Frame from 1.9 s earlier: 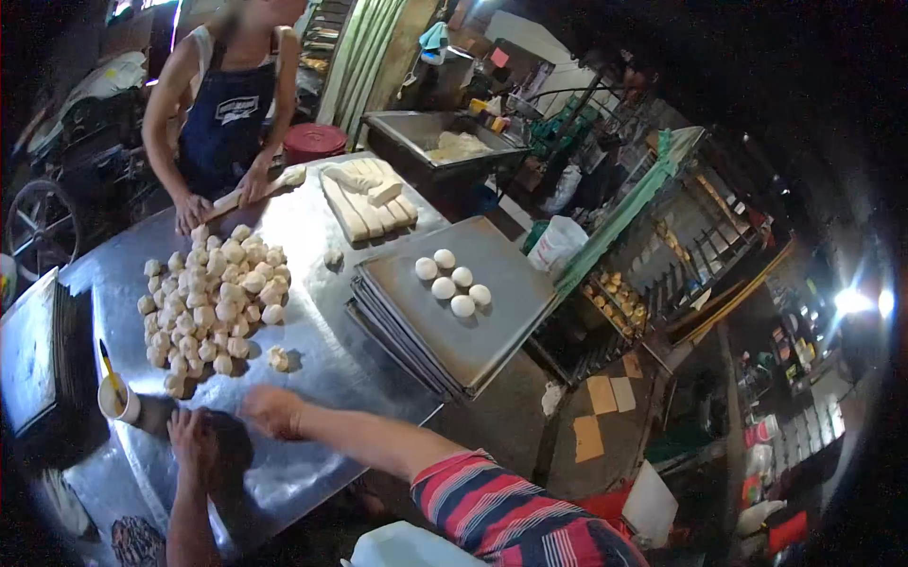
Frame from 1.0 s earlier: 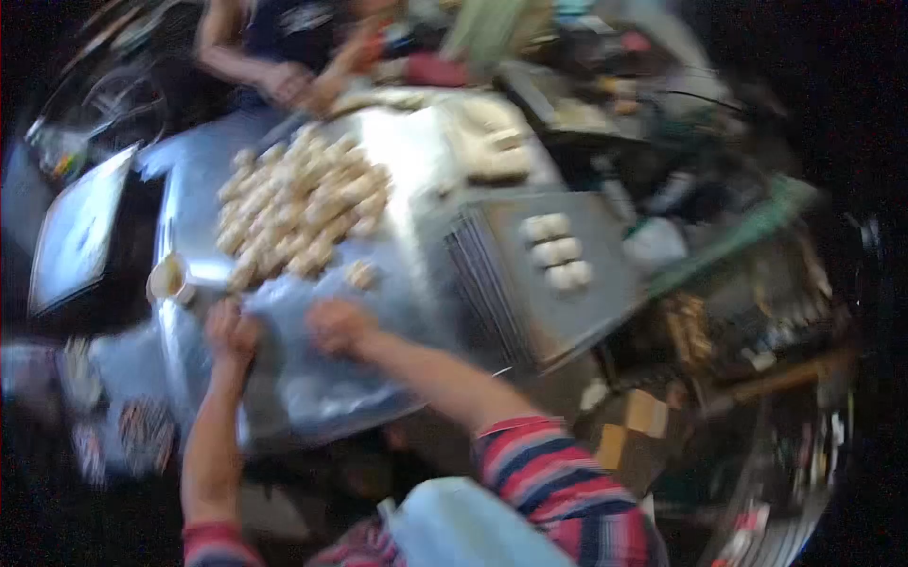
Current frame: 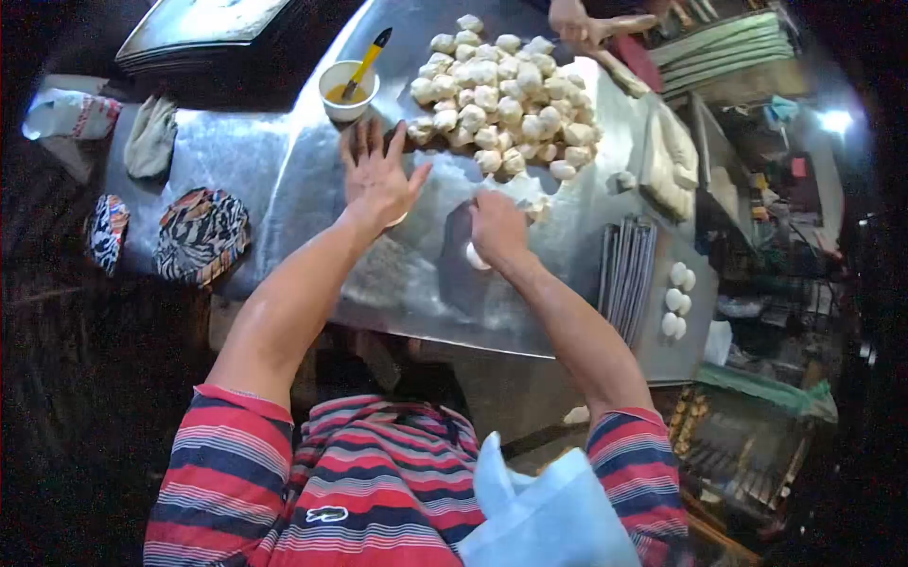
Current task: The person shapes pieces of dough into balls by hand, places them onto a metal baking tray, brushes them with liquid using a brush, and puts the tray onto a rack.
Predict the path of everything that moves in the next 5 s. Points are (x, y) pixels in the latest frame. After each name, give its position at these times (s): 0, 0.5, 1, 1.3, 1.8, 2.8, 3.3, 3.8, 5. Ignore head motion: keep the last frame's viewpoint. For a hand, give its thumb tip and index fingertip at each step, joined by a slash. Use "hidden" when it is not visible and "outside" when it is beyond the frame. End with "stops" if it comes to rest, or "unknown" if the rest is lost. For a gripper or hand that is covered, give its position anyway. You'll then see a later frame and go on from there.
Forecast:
dough ball: (394, 217) (388, 204) (711, 293) (699, 291) stops
dough ball: (478, 255) (481, 254) (712, 314) (704, 299) stops
left hand: (426, 164)/(399, 121) (380, 195)/(365, 180) (706, 300)/(716, 286) (699, 290)/(699, 278) (575, 211)/(576, 194) (389, 224)/(408, 205) (388, 235)/(405, 220) (399, 238)/(419, 228) (425, 213)/(444, 199)
right hand: (473, 206)/(477, 206) (490, 254)/(495, 248) (711, 316)/(715, 307) (705, 300)/(708, 292) (709, 275)/(711, 266) (527, 246)/(522, 243) (499, 278)/(496, 270) (478, 268)/(476, 258) (480, 234)/(475, 222)

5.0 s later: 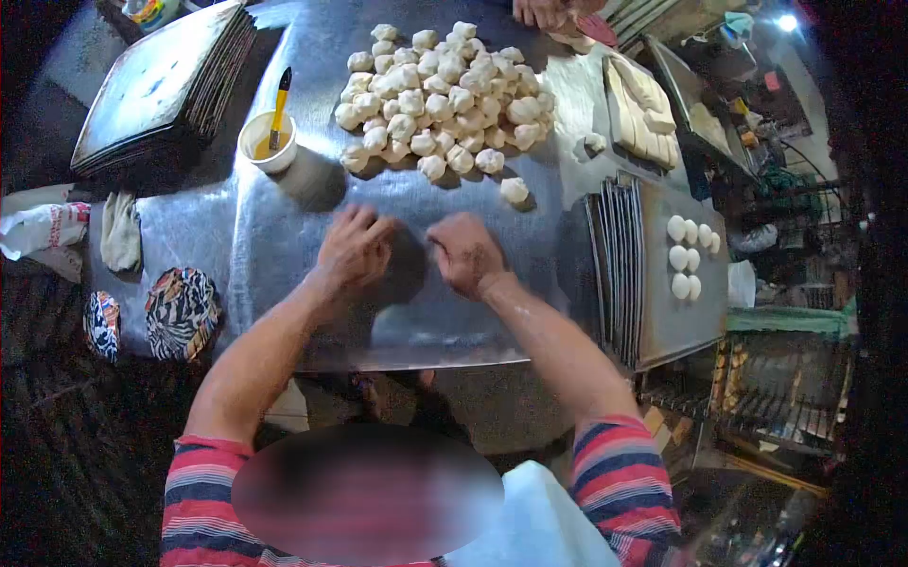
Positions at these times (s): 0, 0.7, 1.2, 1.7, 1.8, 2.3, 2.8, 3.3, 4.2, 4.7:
dough ball: hidden hidden hidden (348, 255) (348, 256) (343, 251) (655, 266) (712, 268) (706, 263) (706, 263)
dough ball: hidden hidden (451, 245) (446, 243) (446, 244) (453, 245) (699, 288) (705, 264) (716, 266) (716, 266)
left hand: (377, 241)/(391, 222) (379, 236)/(387, 217) (349, 227)/(338, 214) (363, 189)/(330, 157) (363, 190)/(323, 159) (358, 186)/(324, 167) (649, 270)/(649, 246) (711, 264)/(708, 252) (452, 173)/(449, 153) (368, 244)/(386, 224)
right hand: (440, 247)/(431, 236) (427, 244)/(423, 236) (449, 256)/(447, 235) (434, 193)/(444, 197) (432, 199)/(440, 198) (432, 192)/(441, 176) (704, 295)/(702, 279) (710, 264)/(709, 256) (515, 183)/(514, 176) (466, 226)/(462, 219)

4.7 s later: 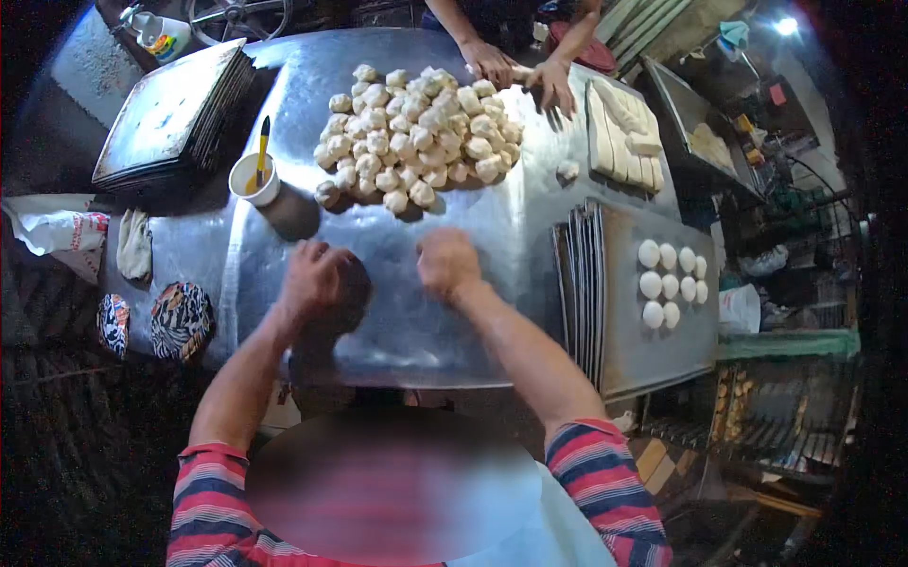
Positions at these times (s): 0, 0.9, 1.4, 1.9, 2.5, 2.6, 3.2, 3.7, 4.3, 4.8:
dough ball: hidden hidden hidden hidden hidden (306, 260) (316, 270) (314, 270) (584, 301) (693, 322)
dough ball: hidden hidden hidden hidden (426, 248) (423, 263) (424, 269) (418, 274) (648, 324) (702, 322)
left hand: (333, 271)/(346, 254) (311, 257)/(322, 232) (317, 275)/(328, 251) (356, 258)/(368, 240) (316, 232)/(319, 207) (311, 253)/(309, 226) (318, 222)/(300, 193) (321, 218)/(301, 189) (582, 311)/(579, 283) (694, 320)/(695, 308)
right hand: (425, 257)/(422, 250) (427, 283)/(423, 273) (413, 307)/(407, 296) (407, 264)/(400, 253) (420, 249)/(423, 239) (418, 267)/(419, 254) (417, 228)/(425, 231) (414, 218)/(422, 210) (652, 333)/(657, 311) (706, 321)/(709, 312)

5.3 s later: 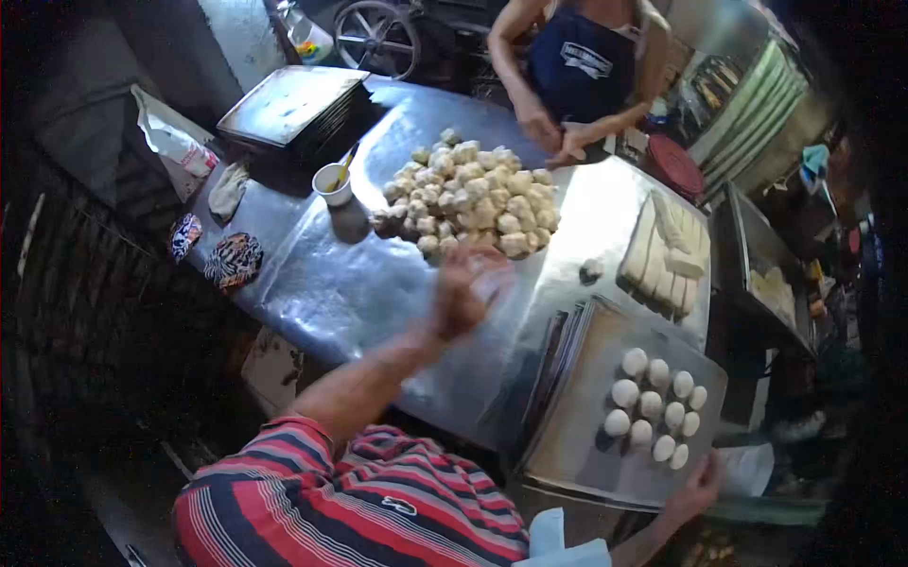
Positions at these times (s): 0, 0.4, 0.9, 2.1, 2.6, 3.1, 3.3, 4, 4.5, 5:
white cup of yellow liquid: (333, 184) (339, 182) (432, 254) (584, 335) (528, 310) (525, 348) (507, 358) (335, 202) (343, 173) (343, 173)
yellow and black brush: (345, 166) (348, 166) (440, 245) (726, 433) (714, 460) (694, 489) (630, 466) (352, 201) (357, 159) (357, 159)
left hand: (505, 286)/(508, 272) (349, 197)/(323, 157) (436, 279)/(428, 204) (585, 368)/(591, 274) (526, 346)/(531, 250) (533, 384)/(518, 295) (516, 394)/(502, 308) (333, 201)/(326, 177) (349, 199)/(311, 163) (511, 395)/(516, 372)
right hand: (707, 459)/(712, 453) (459, 309)/(464, 299) (438, 254)/(448, 243) (729, 435)/(727, 435) (715, 462)/(715, 460) (693, 498)/(696, 496) (623, 486)/(635, 477) (488, 363)/(500, 344) (667, 453)/(661, 469) (684, 502)/(686, 505)

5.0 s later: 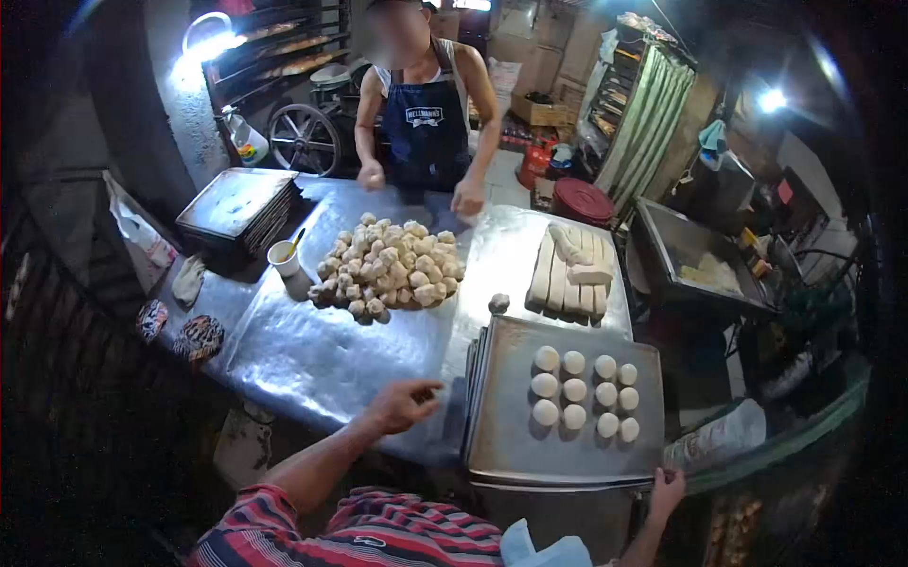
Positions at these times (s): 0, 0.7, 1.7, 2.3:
dough ball: (607, 424) (594, 426) (40, 419) hidden
dough ball: (629, 430) (616, 433) (30, 407) hidden
metal baking tray: (570, 401) (562, 396) (81, 453) hidden
left hand: (438, 405)/(439, 387) (459, 425)/(459, 410) (116, 546)/(104, 524) unknown
right hand: (661, 472)/(666, 474) (656, 468)/(648, 469) (247, 389)/(245, 383) (251, 425)/(252, 418)

